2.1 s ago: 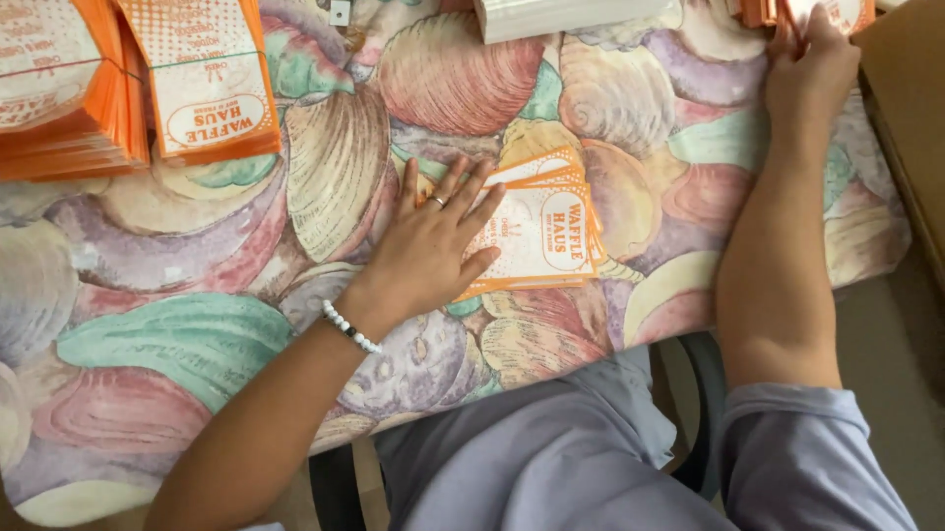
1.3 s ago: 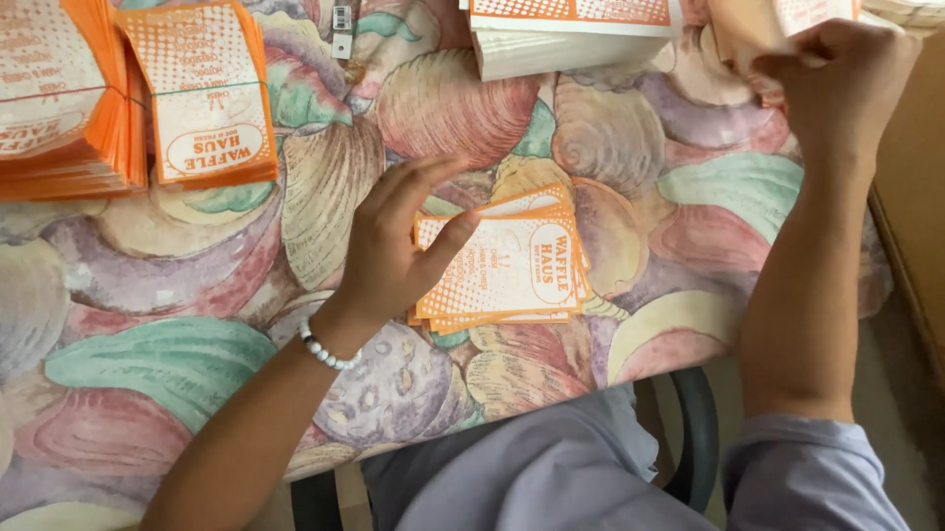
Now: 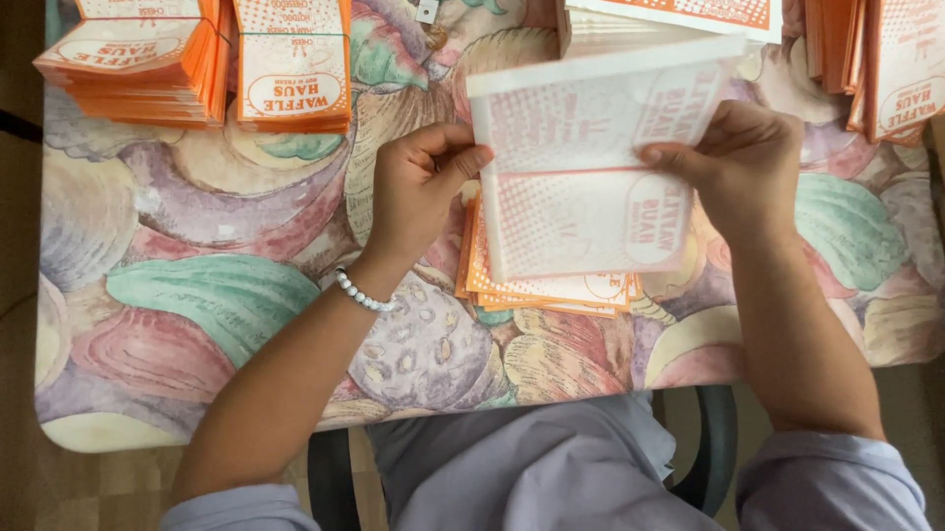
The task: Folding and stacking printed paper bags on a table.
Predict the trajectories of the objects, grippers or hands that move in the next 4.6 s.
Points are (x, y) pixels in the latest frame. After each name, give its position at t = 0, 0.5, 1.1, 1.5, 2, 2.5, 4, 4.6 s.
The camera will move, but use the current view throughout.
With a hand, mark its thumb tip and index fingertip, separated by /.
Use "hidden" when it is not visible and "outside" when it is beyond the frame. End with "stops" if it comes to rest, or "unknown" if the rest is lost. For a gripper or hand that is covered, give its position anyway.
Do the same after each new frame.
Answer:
orange and white printed paper bag: (576, 170) (528, 117) (518, 154) stops
orange and white printed paper bag: (605, 162) (560, 146) (486, 120) (562, 171) (533, 219) (459, 231) hidden hidden
orange and white printed paper bag: hidden hidden (492, 122) (576, 179) (906, 108) (554, 222) stops
orange and white printed paper bag: hidden hidden hidden hidden hidden hidden (565, 241) (489, 183)
orange and white printed paper bag: hidden hidden hidden hidden hidden hidden (568, 241) (609, 164)
orange and white printed paper bag: hidden hidden hidden hidden hidden hidden (573, 243) (617, 165)
left hand: (490, 151)/(484, 152) (408, 101)/(404, 106) (361, 87)/(355, 90) (459, 130)/(456, 132) (465, 166)/(481, 170) (466, 154)/(496, 129) (512, 179)/(510, 174) (471, 144)/(468, 146)

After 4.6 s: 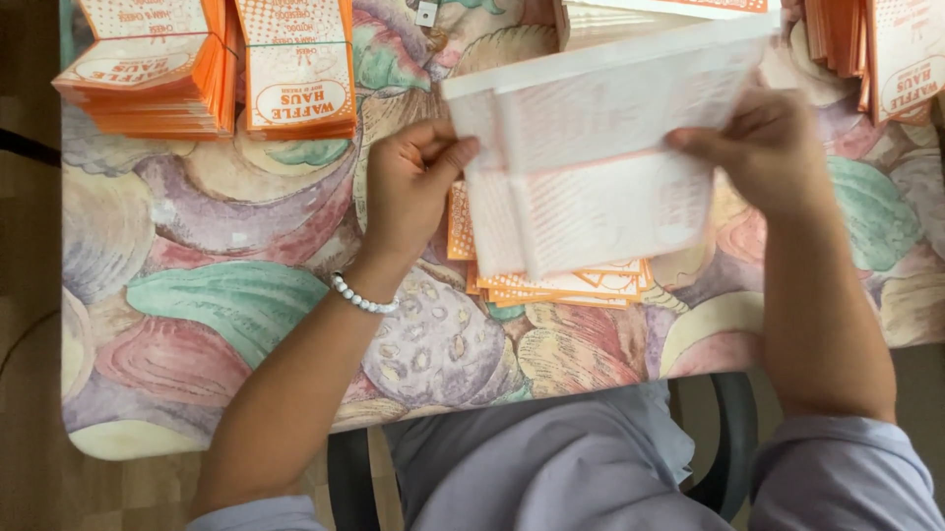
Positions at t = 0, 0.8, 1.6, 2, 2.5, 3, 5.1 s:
orange and white printed paper bag: (495, 177) (515, 260) (533, 304) stops
orange and white printed paper bag: (613, 155) (732, 104) (547, 222) (487, 263) (487, 263) (487, 263) hidden
orange and white printed paper bag: (620, 155) (739, 104) (790, 100) (535, 201) stops
orange and white printed paper bag: hidden hidden hidden hidden (899, 47) (910, 30) (539, 219)
left hand: (474, 140)/(472, 143) (451, 178)/(483, 135) (440, 199)/(497, 206) (470, 161)/(497, 128) (548, 254)/(561, 201) (527, 192)/(512, 181) (473, 243)/(492, 169)
right hand: (677, 138)/(682, 112) (809, 95)/(854, 102) (783, 109)/(782, 67) (675, 239)/(633, 132) (863, 84)/(886, 113) (898, 79)/(908, 94) (889, 76)/(890, 62)

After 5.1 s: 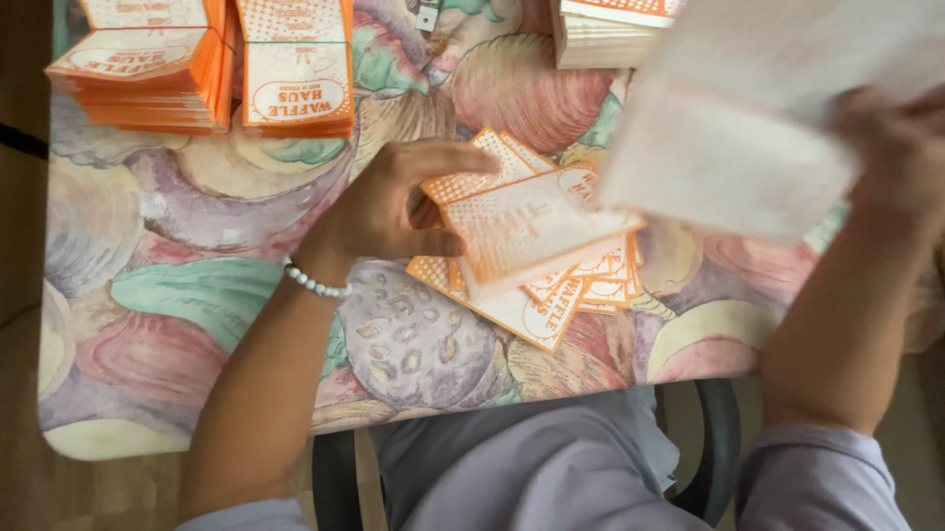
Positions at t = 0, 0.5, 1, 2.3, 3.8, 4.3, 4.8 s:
orange and white printed paper bag: (539, 224) (510, 280) (510, 280) hidden hidden hidden hidden
orange and white printed paper bag: (746, 118) (530, 194) (538, 228) hidden hidden hidden hidden
orange and white printed paper bag: (753, 118) (730, 181) (682, 84) (548, 256) hidden hidden hidden
orange and white printed paper bag: hidden hidden hidden (581, 203) (537, 224) (537, 224) hidden
orange and white printed paper bag: hidden hidden hidden (581, 203) (721, 109) (534, 176) (541, 254)
orange and white printed paper bag: hidden hidden hidden (583, 203) (731, 106) (772, 147) (596, 180)
left hand: (475, 247)/(494, 174) (468, 149)/(462, 145) (416, 165)/(469, 171) (548, 224)/(555, 187) (456, 173)/(475, 118) (466, 148)/(463, 139) (432, 182)/(467, 180)
right hand: (869, 95)/(870, 82) (779, 153)/(776, 82) (720, 143)/(727, 99) (621, 190)/(605, 198) (774, 135)/(765, 148) (858, 179)/(843, 143) (656, 190)/(630, 163)

